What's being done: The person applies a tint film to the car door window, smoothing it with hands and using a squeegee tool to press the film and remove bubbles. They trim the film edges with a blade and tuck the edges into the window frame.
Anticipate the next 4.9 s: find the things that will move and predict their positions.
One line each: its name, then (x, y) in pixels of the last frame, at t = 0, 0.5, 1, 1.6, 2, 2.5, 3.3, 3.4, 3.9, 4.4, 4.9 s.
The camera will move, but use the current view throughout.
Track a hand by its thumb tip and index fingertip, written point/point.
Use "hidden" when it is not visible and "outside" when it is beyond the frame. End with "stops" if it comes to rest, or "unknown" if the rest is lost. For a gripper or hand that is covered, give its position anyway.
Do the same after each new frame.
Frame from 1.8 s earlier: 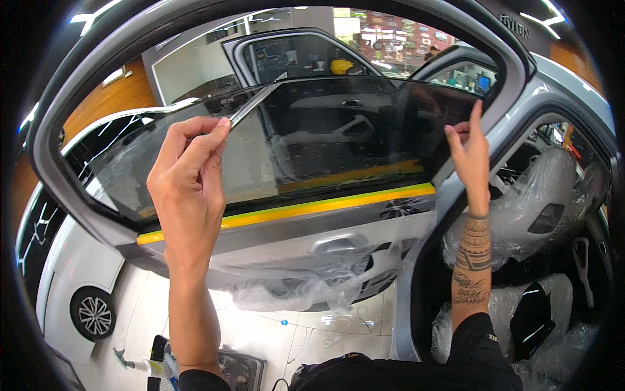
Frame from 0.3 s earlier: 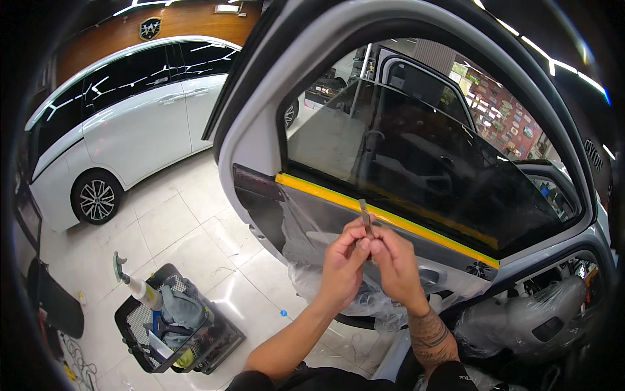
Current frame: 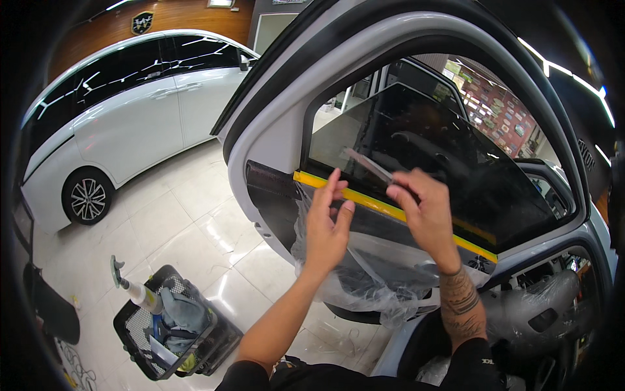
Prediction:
slim silver utility knife: (372, 168) (347, 144) (336, 140) (335, 135) (368, 120) (437, 88) (515, 272) (517, 273) (526, 267) (548, 220) (537, 243)
left hand: (351, 203)/(337, 170) (339, 182)/(329, 146) (341, 178)/(329, 143) (345, 179)/(330, 137) (373, 168)/(354, 120) (452, 151)/(430, 86) (549, 224)/(554, 218) (551, 216)/(555, 210) (555, 201)/(552, 193) (559, 195)/(556, 190) (547, 188)/(545, 181)
right hand: (392, 191)/(387, 181) (375, 166)/(367, 140) (361, 168)/(361, 138) (362, 163)/(360, 138) (395, 147)/(390, 122) (476, 121)/(465, 98) (508, 284)/(508, 273) (511, 285)/(511, 274) (525, 271)/(523, 260) (552, 218)/(548, 209) (534, 242)/(531, 229)

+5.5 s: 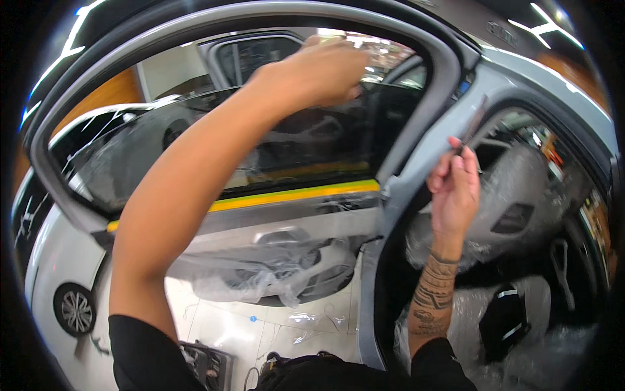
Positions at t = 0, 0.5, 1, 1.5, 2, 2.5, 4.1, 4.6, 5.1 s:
slim silver utility knife: (469, 131) (398, 131) (369, 56) hidden hidden hidden (375, 157) (387, 71) (382, 73)
thin strip of tint film offcut: hidden hidden (360, 107) (207, 146) (187, 178) (179, 186) hidden hidden hidden
left hand: (353, 91)/(366, 62) (404, 149)/(401, 152) (354, 59)/(362, 51) (344, 47)/(356, 38) (321, 48)/(332, 45) (292, 51)/(281, 52) (327, 161)/(352, 146) (351, 64)/(362, 60) (350, 67)/(366, 60)
right hand: (458, 159)/(449, 140) (397, 171)/(374, 163) (396, 106)/(399, 107) (468, 94)/(472, 83) (413, 19)/(412, 21) (419, 16)/(420, 16) (405, 303)/(408, 298) (345, 304)/(343, 303) (395, 221)/(395, 214)

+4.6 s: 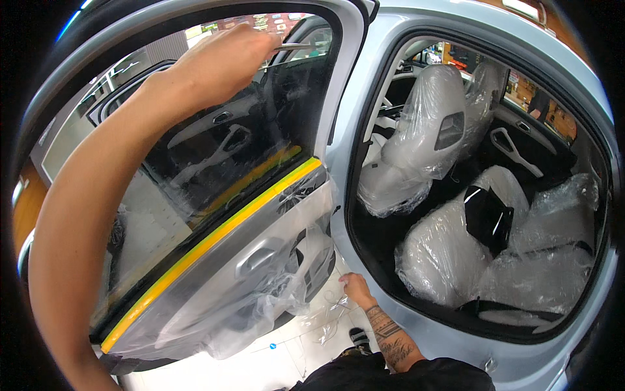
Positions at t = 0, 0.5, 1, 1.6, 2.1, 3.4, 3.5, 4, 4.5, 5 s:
slim silver utility knife: (292, 47) (287, 51) (309, 86) (307, 70) (312, 65) (299, 49) (300, 50) (291, 48) (301, 52) (304, 50)
left hand: (254, 54)/(263, 46) (255, 56)/(267, 45) (286, 120)/(293, 89) (291, 107)/(293, 79) (296, 99)/(298, 74) (271, 38)/(273, 39) (271, 37)/(273, 38) (266, 38)/(268, 39) (269, 38)/(271, 37) (278, 36)/(281, 36)
right hand: (342, 284)/(340, 285) (346, 186)/(344, 179) (302, 119)/(311, 82) (271, 112)/(313, 73) (270, 118)/(312, 70) (284, 125)/(312, 70) (284, 125)/(312, 71) unknown

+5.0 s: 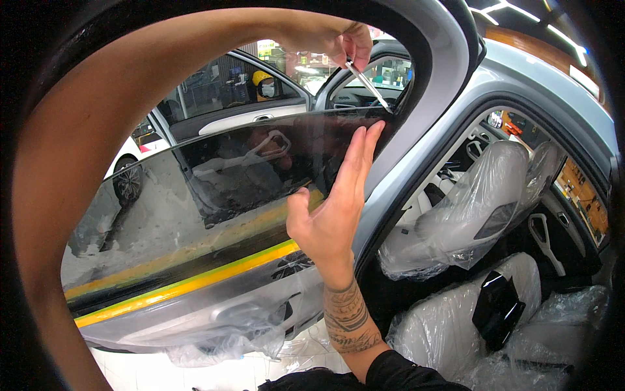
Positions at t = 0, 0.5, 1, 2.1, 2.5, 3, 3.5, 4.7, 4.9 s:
slim silver utility knife: (367, 84) (362, 77) (369, 81) (356, 70) (351, 54) (362, 86) (375, 129) (370, 122) (374, 119)
left hand: (336, 53)/(340, 53) (330, 51)/(336, 50) (331, 51)/(337, 50) (327, 51)/(334, 47) (300, 43)/(314, 34) (281, 140)/(313, 84) (339, 209)/(347, 145) (326, 179)/(338, 132) (334, 170)/(341, 130)

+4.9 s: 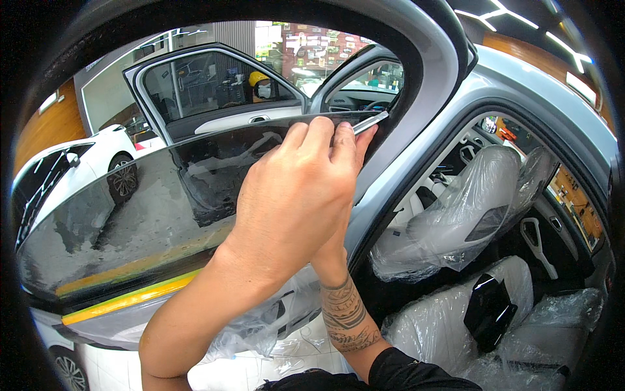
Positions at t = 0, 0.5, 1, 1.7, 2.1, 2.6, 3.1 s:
left hand: (329, 171)/(337, 133) (332, 185)/(344, 135) (329, 181)/(338, 134) (331, 175)/(343, 131) (337, 175)/(343, 135) (336, 176)/(342, 137) (340, 163)/(340, 137)

